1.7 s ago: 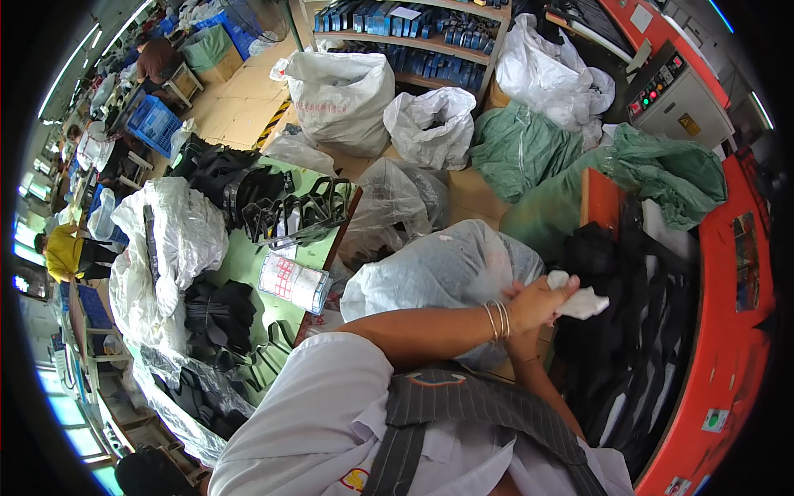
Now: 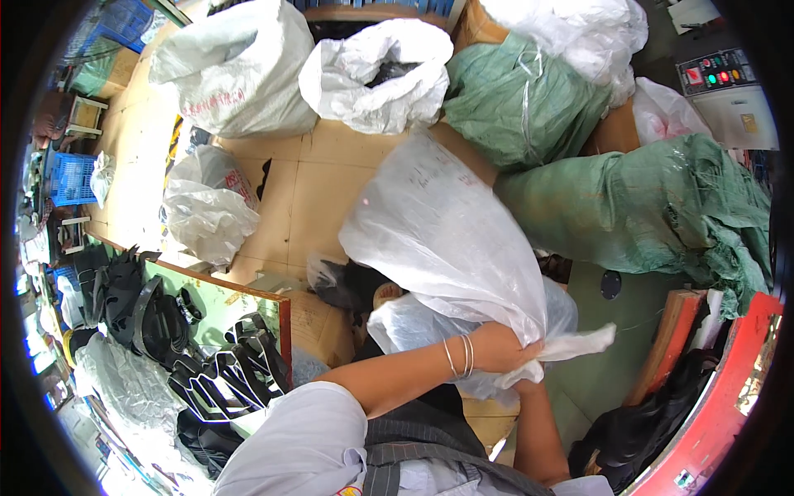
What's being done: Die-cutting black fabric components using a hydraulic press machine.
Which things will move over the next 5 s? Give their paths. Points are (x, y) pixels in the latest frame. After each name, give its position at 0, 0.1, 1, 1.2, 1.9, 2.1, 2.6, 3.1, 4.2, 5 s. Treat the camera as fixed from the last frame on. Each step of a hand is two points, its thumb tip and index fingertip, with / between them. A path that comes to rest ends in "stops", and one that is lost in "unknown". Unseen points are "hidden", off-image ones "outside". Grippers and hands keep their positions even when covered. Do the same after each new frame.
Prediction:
knotted plastic bag stuffed with dark fabric: (437, 332) (428, 313) (474, 339) (484, 345) (496, 341) (493, 340) (498, 358) (511, 358) (525, 297) (486, 163)
large open translucent plastic bag with red print: (440, 229) (459, 236) (379, 176) (369, 172) (346, 195) (336, 205) (334, 191) (368, 211) (382, 225) (319, 234)
left hand: (539, 340)/(525, 340) (543, 333)/(536, 315) (374, 217)/(337, 217) (360, 208)/(349, 207) (339, 274)/(342, 273) (320, 266)/(319, 267) (400, 217)/(375, 206) (469, 237)/(471, 220) (341, 274)/(325, 281) (341, 259)/(351, 261)
right hand: (500, 348)/(506, 329) (534, 322)/(536, 314) (521, 356)/(528, 346) (523, 368)/(529, 359) (577, 341)/(580, 334) (578, 342)/(581, 336) (556, 372)/(560, 367) (580, 366)/(585, 362) (604, 312)/(590, 297) (624, 317)/(604, 293)

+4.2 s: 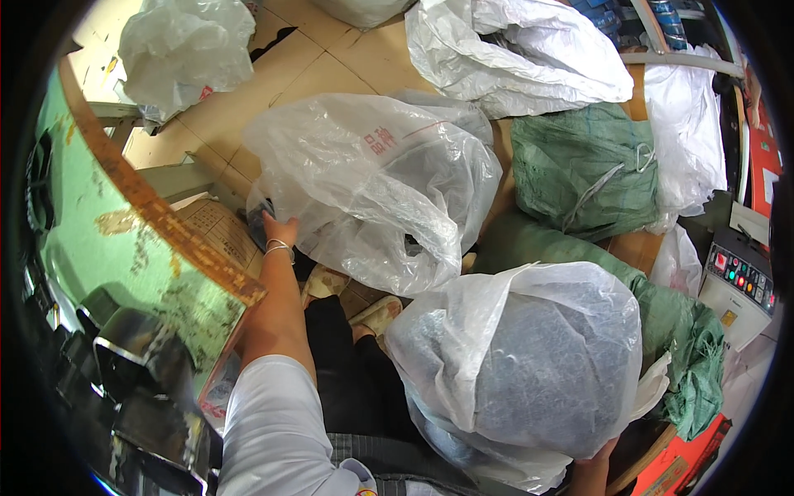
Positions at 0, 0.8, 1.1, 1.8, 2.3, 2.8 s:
knotted plastic bag stuffed with dark fabric: (521, 366) (598, 225) (533, 211) (433, 325) (430, 356) (433, 376)
large open translucent plastic bag with red print: (378, 186) (351, 159) (276, 133) (461, 194) (443, 200) (429, 220)
left hand: (291, 215)/(266, 211) (345, 216)/(348, 223) (320, 235)/(341, 213) (321, 279)/(326, 269) (294, 326)/(284, 315) (372, 309)/(379, 308)
right hand: (600, 415)/(588, 395) (621, 427)/(614, 401) (571, 323)/(561, 289) (500, 388)/(493, 374) (467, 419)/(462, 407) (441, 445)/(438, 437)

